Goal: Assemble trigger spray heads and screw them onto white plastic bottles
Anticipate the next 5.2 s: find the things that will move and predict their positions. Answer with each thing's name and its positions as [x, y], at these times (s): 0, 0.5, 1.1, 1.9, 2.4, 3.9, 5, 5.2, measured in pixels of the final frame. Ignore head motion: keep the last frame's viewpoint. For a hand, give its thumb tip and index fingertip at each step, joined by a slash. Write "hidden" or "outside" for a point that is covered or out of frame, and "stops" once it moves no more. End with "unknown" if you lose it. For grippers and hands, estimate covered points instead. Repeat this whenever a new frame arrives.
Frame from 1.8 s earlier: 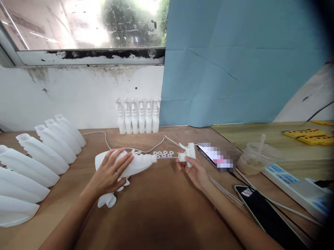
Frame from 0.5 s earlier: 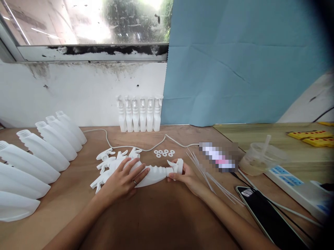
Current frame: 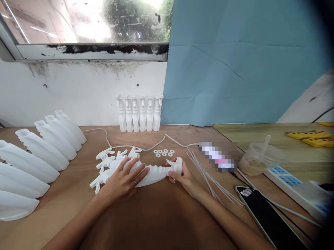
white plastic bottle: [142, 174] [142, 175] [144, 175] [143, 175] [145, 176] [186, 217] [116, 121] [117, 119]
white trigger spray head: [176, 166] [176, 166] [178, 167] [178, 166] [180, 166] [198, 158] [110, 101] [112, 99]
left hand: [139, 187]/[149, 169] [138, 186]/[150, 169] [139, 187]/[150, 169] [138, 186]/[149, 169] [140, 188]/[152, 170] [166, 207]/[172, 199] [118, 125]/[110, 123] [118, 125]/[111, 124]
right hand: [169, 169]/[174, 164] [170, 169]/[172, 160] [172, 170]/[174, 161] [171, 168]/[175, 164] [172, 167]/[177, 163] [201, 168]/[181, 159] [168, 169]/[170, 156] [168, 169]/[171, 156]

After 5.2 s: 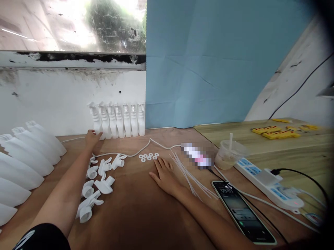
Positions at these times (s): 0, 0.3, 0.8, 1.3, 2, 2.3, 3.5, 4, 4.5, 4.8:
white trigger spray head: [105, 185] [105, 185] [107, 184] [131, 184] [140, 185] stops
thin translucent dip tube: hidden hidden hidden hidden hidden hidden [184, 159] [195, 139] [152, 145] [145, 148]
small white gasket ring: hidden hidden [151, 169] [152, 173] [145, 174] [143, 179] hidden hidden hidden hidden
left hand: [101, 133]/[94, 132] [100, 135]/[96, 131] [109, 186]/[110, 180] [132, 191]/[138, 181] [140, 191]/[141, 180] [138, 195]/[142, 184] [136, 195]/[138, 178] stops
right hand: [151, 173]/[154, 159] [151, 173]/[154, 159] [152, 173]/[147, 170] [152, 172]/[151, 174] [143, 190]/[139, 187] [140, 191]/[138, 185] [182, 163]/[181, 167] [187, 144]/[187, 137] [146, 164]/[147, 171] [142, 168]/[143, 175]

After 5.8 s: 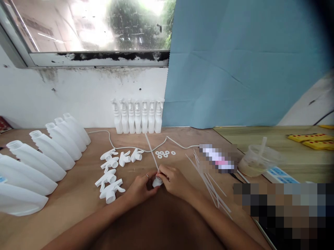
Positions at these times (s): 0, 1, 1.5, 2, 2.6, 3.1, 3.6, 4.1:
white trigger spray head: [158, 182] [182, 155] [198, 148] [204, 151] [192, 155] [180, 163] stops
white plastic bottle: [19, 200] hidden hidden [128, 152] [134, 159] [146, 170] stops
thin translucent dip tube: [152, 154] [151, 141] [177, 141] [172, 145] [171, 157] hidden hidden hidden
right hand: [159, 174]/[161, 179] [181, 159]/[181, 156] [197, 148]/[195, 146] [204, 152]/[203, 150] [188, 157]/[188, 153] [175, 163]/[174, 161] [174, 165]/[175, 161] [175, 165]/[178, 160]

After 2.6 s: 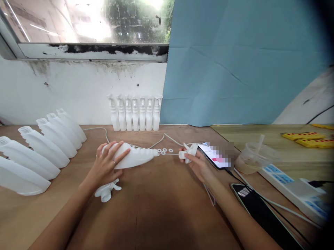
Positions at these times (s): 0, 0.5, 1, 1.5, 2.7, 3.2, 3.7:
white trigger spray head: [189, 153] [177, 160] [178, 160] [177, 160] [180, 161] [187, 158] [196, 147]
white plastic bottle: [130, 157] [143, 168] [143, 168] [142, 168] [145, 170] [152, 174] [174, 196]
left hand: [120, 165]/[130, 150] [130, 175]/[143, 160] [131, 177]/[143, 160] [132, 177]/[144, 160] [132, 178]/[145, 161] [137, 188]/[149, 162] [165, 188]/[169, 178]
right hand: [185, 154]/[186, 150] [172, 160]/[172, 158] [171, 163]/[173, 158] [172, 162]/[175, 157] [172, 163]/[176, 156] [177, 164]/[175, 152] [193, 156]/[183, 147]

